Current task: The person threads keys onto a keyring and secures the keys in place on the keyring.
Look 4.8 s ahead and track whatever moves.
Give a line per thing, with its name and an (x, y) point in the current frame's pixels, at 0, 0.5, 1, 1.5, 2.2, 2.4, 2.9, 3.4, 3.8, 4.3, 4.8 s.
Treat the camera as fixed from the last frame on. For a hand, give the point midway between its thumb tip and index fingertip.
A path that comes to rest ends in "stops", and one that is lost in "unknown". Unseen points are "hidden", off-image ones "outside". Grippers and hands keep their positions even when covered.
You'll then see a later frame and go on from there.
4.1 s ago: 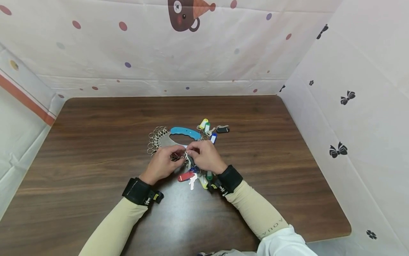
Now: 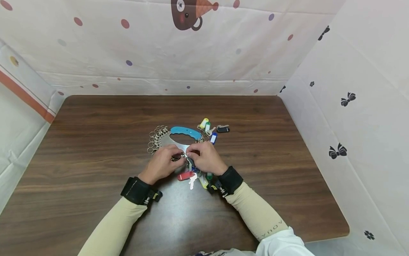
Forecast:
key with black tag: (190, 162) (188, 178) (178, 183) stops
key with black tag: (223, 129) (223, 129) (220, 129) hidden hidden hidden hidden hidden (205, 131) (184, 158) (184, 163)
left hand: (185, 159) (171, 172) (172, 173) (176, 165) (178, 162) (178, 162) (177, 159) (176, 157) stops
right hand: (187, 155) (183, 173) (217, 136) (221, 129) (225, 121) (226, 119) (227, 123) (226, 120) (204, 126) (180, 152) (179, 155)

